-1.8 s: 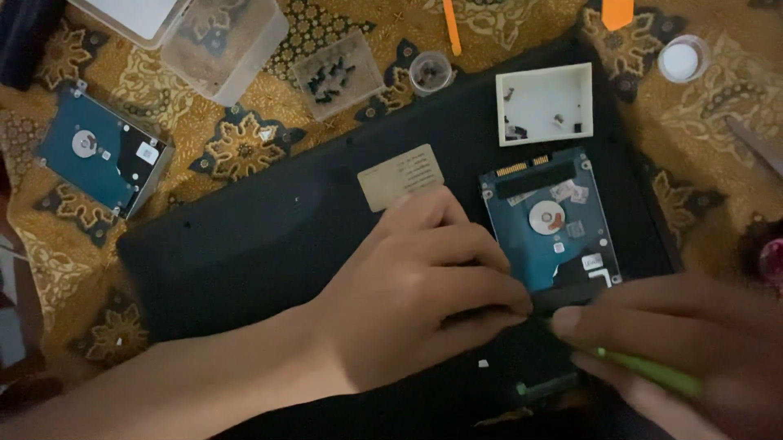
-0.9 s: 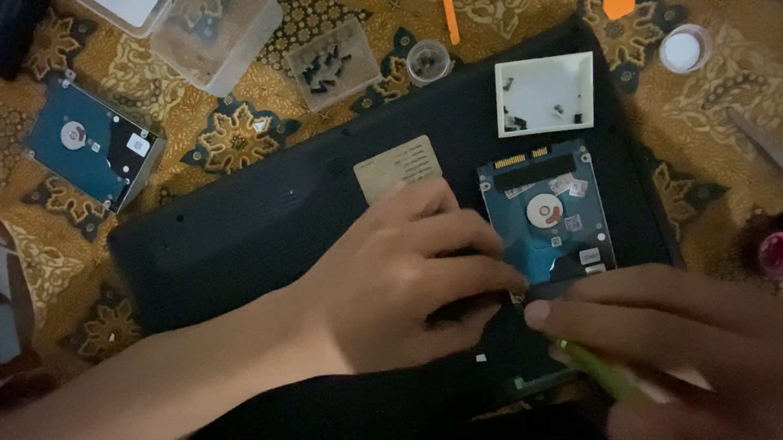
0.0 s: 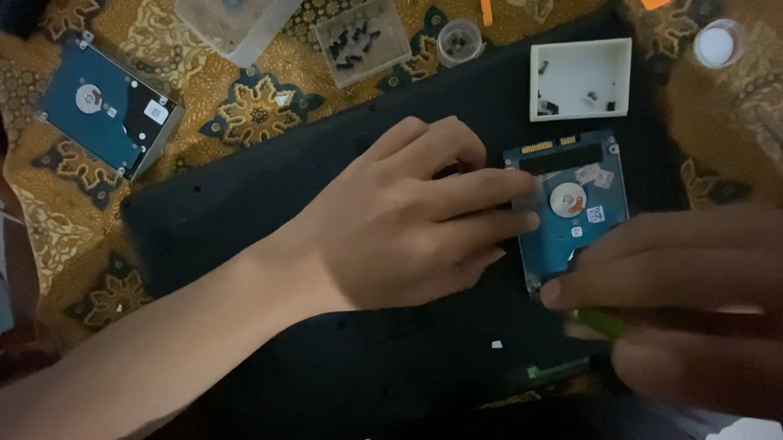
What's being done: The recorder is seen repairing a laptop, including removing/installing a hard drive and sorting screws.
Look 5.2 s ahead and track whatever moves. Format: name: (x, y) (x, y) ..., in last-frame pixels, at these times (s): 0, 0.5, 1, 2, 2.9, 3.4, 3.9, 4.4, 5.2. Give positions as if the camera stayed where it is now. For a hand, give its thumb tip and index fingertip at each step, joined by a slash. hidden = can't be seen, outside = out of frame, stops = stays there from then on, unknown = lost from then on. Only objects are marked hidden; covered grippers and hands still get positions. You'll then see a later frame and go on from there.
green screwdriver: (602, 323) (610, 320) (637, 329) (634, 349) (632, 325) (634, 331) (645, 368) (655, 359) (660, 391)
blue hard drive: (570, 210) (570, 209) (572, 207) (578, 212) (579, 210) (582, 211) (582, 212) (572, 210) (560, 261)
left hand: (499, 255)/(530, 223) (505, 260)/(535, 224) (502, 260)/(536, 224) (511, 255)/(538, 224) (504, 257)/(533, 225) (501, 251)/(543, 225) (501, 254)/(541, 228) (515, 277)/(537, 238) (555, 347)/(620, 223)
right hand: (617, 340)/(552, 299) (611, 351)/(566, 317) (621, 340)/(585, 305) (588, 356)/(558, 299) (595, 352)/(585, 315) (611, 357)/(580, 309) (580, 367)/(568, 310) (642, 377)/(594, 323) (664, 439)/(630, 410)

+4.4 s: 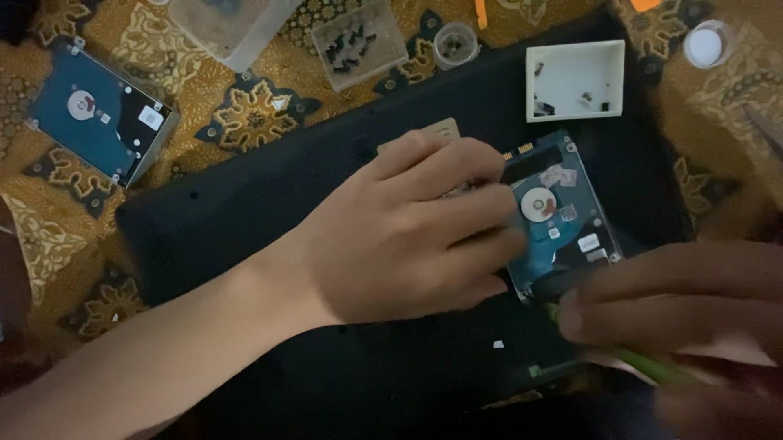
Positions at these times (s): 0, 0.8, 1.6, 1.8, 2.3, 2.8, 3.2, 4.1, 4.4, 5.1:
green screwdriver: (636, 359) (637, 385) (711, 273) (731, 243) (782, 166) (676, 206) stops
blue hard drive: (553, 218) (584, 305) (434, 256) (428, 248) (412, 240) (412, 217) (434, 210) (429, 186) (438, 173) (432, 177)
metal tweezers: (767, 132) (767, 132) (767, 132) (767, 132) (763, 140) (759, 149) (756, 156) (731, 84) (711, 92) (709, 99)
left hand: (501, 283)/(519, 244) (542, 350)/(596, 228) (464, 302)/(418, 185) (459, 298)/(411, 183) (451, 295)/(437, 164) (449, 282)/(458, 159) (440, 254)/(455, 165) (451, 207)/(453, 182) (462, 200)/(470, 175) (463, 199)/(462, 178)
right hand: (626, 378)/(578, 326) (649, 439)/(615, 410) (552, 364)/(488, 359) (550, 364)/(501, 346) (588, 247)/(568, 193) (718, 195)/(753, 176) (766, 177)/outside (671, 58)/(699, 4) (661, 72)/outside (654, 73)/(670, 17)

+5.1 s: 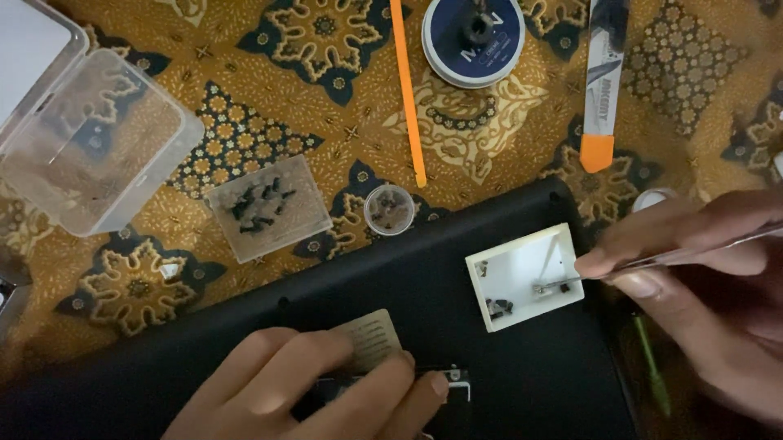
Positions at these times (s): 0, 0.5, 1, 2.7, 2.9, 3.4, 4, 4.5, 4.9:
blue hard drive: (398, 409) (395, 410) (397, 412) (395, 415) (397, 426) outside outside stops
metal tweezers: (670, 257) (668, 261) (672, 266) (668, 274) (660, 254) (618, 144) (603, 160) outside outside
round metal tin of screws: (472, 40) (472, 40) (472, 40) (472, 40) (472, 40) (472, 40) (483, 181) (375, 426) outside
round blue MEN tin lid: (475, 34) (475, 34) (475, 34) (475, 34) (475, 34) (475, 34) (483, 172) (374, 433) outside
small black ring-shaped part: (478, 27) (478, 27) (478, 27) (478, 27) (478, 27) (478, 27) (498, 173) outside (390, 410)
left hand: (435, 417)/(432, 393) (427, 419)/(430, 394) (431, 419)/(424, 393) (418, 423)/(430, 396) (419, 430)/(430, 404) outside outside/(325, 421) outside outside
right hand: (627, 258)/(640, 210) (613, 271)/(588, 258) (617, 272)/(603, 270) (675, 281)/(646, 250) unknown

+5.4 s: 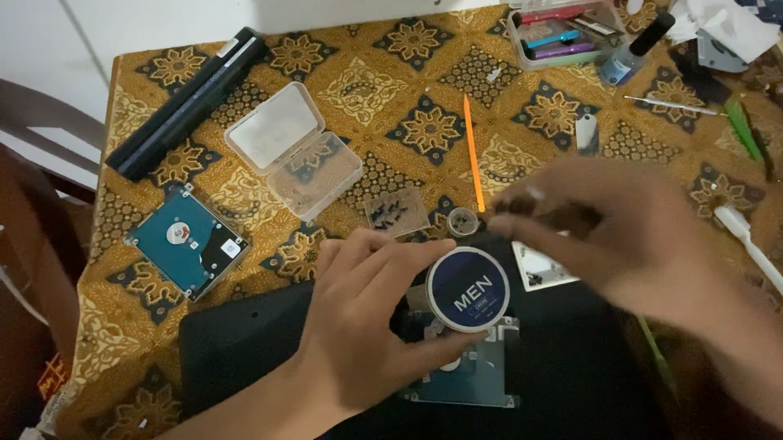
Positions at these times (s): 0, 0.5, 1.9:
metal tweezers: (538, 202) (555, 149) (496, 361)
round metal tin of screws: (467, 292) (465, 309) (470, 362)
round blue MEN tin lid: (469, 288) (466, 306) (470, 360)
small black ring-shaped part: (499, 219) (522, 171) (508, 177)
left hand: (473, 334)/(447, 247) (465, 357)/(453, 267) (451, 399)/(460, 318)
right hand: (500, 233)/(513, 213) (539, 183)/(540, 155) (493, 417)/(470, 332)

